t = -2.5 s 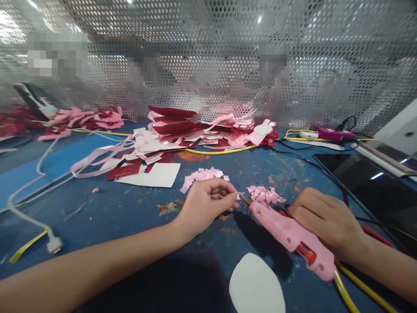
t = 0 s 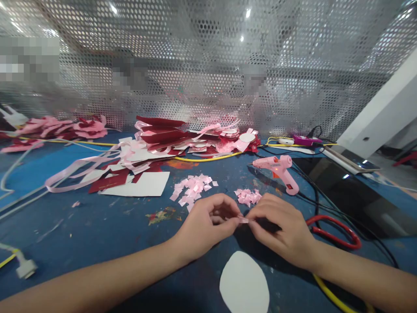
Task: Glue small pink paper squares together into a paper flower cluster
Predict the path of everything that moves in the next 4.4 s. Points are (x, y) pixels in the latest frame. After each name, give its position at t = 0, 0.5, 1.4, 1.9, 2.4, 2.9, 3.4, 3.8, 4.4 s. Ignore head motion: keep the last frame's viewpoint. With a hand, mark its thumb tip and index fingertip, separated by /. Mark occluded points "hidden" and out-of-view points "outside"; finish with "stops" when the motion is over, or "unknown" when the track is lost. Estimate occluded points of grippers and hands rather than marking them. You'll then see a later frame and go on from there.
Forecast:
small pink paper square: (244, 221) (244, 220) (243, 225) (243, 227) (246, 233) (250, 238) (246, 234) hidden hidden
left hand: (243, 223)/(240, 218) (240, 222)/(240, 217) (240, 225)/(242, 216) (236, 228)/(243, 220) (235, 230)/(241, 236) (243, 234)/(247, 238) (240, 229)/(242, 224) (237, 230)/(241, 226) (232, 217)/(230, 217)
right hand: (251, 219)/(246, 225) (250, 221)/(249, 226) (250, 224)/(250, 228) (249, 227)/(248, 231) (248, 237)/(253, 244) (261, 268)/(266, 256) (248, 233)/(244, 228) (247, 239)/(245, 236) (272, 198)/(265, 183)

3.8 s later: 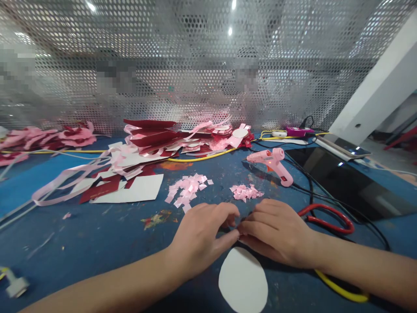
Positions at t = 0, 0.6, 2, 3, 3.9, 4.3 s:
pink hot glue gun: (271, 159) (271, 159) (271, 159) (269, 165) (268, 228) (268, 229)
small pink paper square: hidden (229, 214) (228, 210) (222, 199) (220, 202) (221, 204)
left hand: (233, 228)/(236, 223) (228, 215)/(226, 215) (228, 210)/(224, 211) (222, 197)/(210, 190) (221, 202)/(207, 192) (221, 205)/(209, 194)
right hand: (243, 235)/(241, 233) (266, 193)/(258, 178) (275, 193)/(269, 202) (268, 173)/(271, 176) (273, 209)/(265, 214) (273, 210)/(267, 215)

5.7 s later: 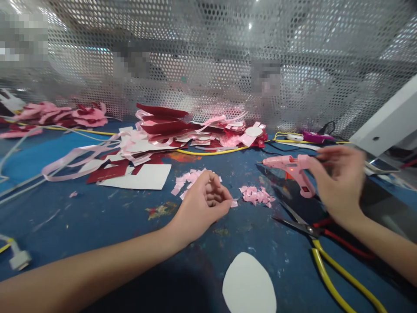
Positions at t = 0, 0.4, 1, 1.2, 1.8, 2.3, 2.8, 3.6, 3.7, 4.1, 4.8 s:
small pink paper square: (234, 203) (244, 220) (247, 225) (248, 224) (250, 227) hidden hidden hidden hidden hidden hidden
left hand: (233, 203)/(219, 191) (242, 220)/(227, 200) (247, 225)/(232, 205) (246, 220)/(234, 206) (244, 223)/(241, 212) (241, 231)/(251, 236) (243, 237)/(251, 245) (234, 216)/(242, 206) (224, 200)/(231, 194) (214, 181)/(218, 175) (218, 183)/(220, 186)
right hand: (316, 162)/(335, 151) (254, 215)/(248, 210) (252, 223)/(251, 228) (255, 222)/(252, 228) (256, 225)/(253, 232) (255, 236)/(254, 240) (256, 234)/(260, 239) (274, 216)/(262, 214) (276, 203)/(270, 203) (274, 200)/(265, 198) (280, 188)/(276, 193)

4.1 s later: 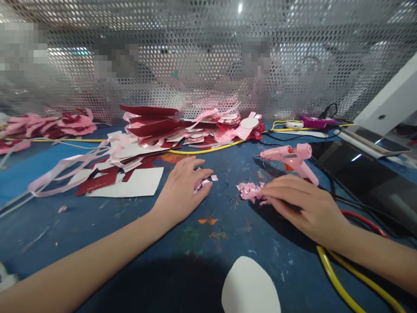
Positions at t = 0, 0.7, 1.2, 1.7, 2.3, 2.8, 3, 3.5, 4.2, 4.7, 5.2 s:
small pink paper square: hidden (216, 183) (240, 227) (246, 237) (248, 240) (247, 240) (248, 241) (248, 240) (248, 240) (247, 237) (236, 210)
left hand: (208, 182)/(212, 174) (212, 183)/(215, 186) (230, 219)/(234, 228) (241, 234)/(243, 243) (241, 234)/(244, 245) (241, 236)/(245, 246) (241, 236)/(244, 246) (242, 235)/(245, 245) (242, 235)/(246, 245) (240, 234)/(243, 242) (232, 212)/(231, 215)
right hand: (273, 198)/(262, 197) (278, 184)/(275, 190) (272, 189)/(270, 185) (269, 194)/(269, 196) (271, 190)/(269, 190) (274, 185)/(264, 185) (276, 183)/(264, 180) (272, 188)/(270, 183) (305, 179)/(275, 175) (285, 185)/(284, 191) (280, 198)/(273, 193)

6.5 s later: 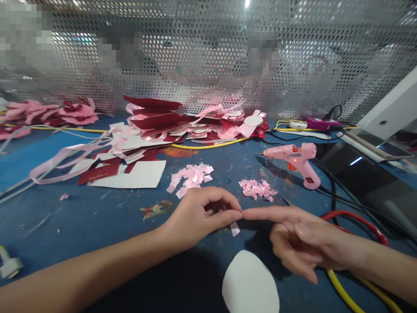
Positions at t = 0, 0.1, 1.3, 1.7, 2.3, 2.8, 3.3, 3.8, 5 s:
pink hot glue gun: (295, 156) (295, 156) (295, 156) (295, 156) (295, 156) (295, 156) (295, 156) (295, 156) (327, 166)
small pink paper square: (235, 229) (235, 229) (235, 229) (235, 229) (235, 229) (235, 229) (235, 229) (235, 229) (225, 187)
left hand: (238, 212)/(240, 215) (240, 213)/(238, 217) (239, 217)/(236, 210) (245, 234)/(253, 237) (248, 239)/(251, 241) (245, 232)/(245, 232) (241, 231)/(242, 236) (238, 217)/(225, 224) (229, 186)/(224, 186)
right hand: (283, 228)/(240, 221) (283, 232)/(239, 221) (268, 207)/(243, 212) (268, 214)/(246, 240) (272, 221)/(253, 249) (269, 225)/(250, 239) (269, 229)/(253, 242) (284, 238)/(273, 249) (299, 177)/(297, 177)

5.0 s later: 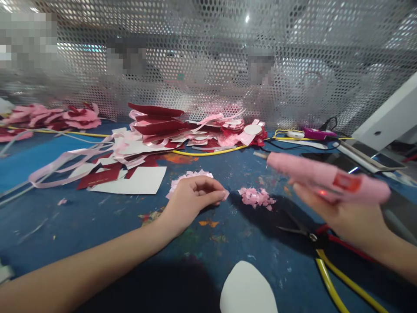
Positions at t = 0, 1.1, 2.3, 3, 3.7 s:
pink hot glue gun: (324, 177) (285, 234) (285, 235) (285, 235) (297, 172)
small pink paper square: (225, 195) (227, 199) (229, 204) (229, 204) (228, 201)
left hand: (229, 194)/(224, 194) (228, 202)/(220, 183) (229, 204)/(222, 187) (228, 204)/(221, 187) (227, 201)/(220, 186)
right hand: (297, 187)/(296, 187) (292, 218)/(275, 216) (285, 224)/(276, 224) (285, 222)/(278, 225) (284, 180)/(288, 178)

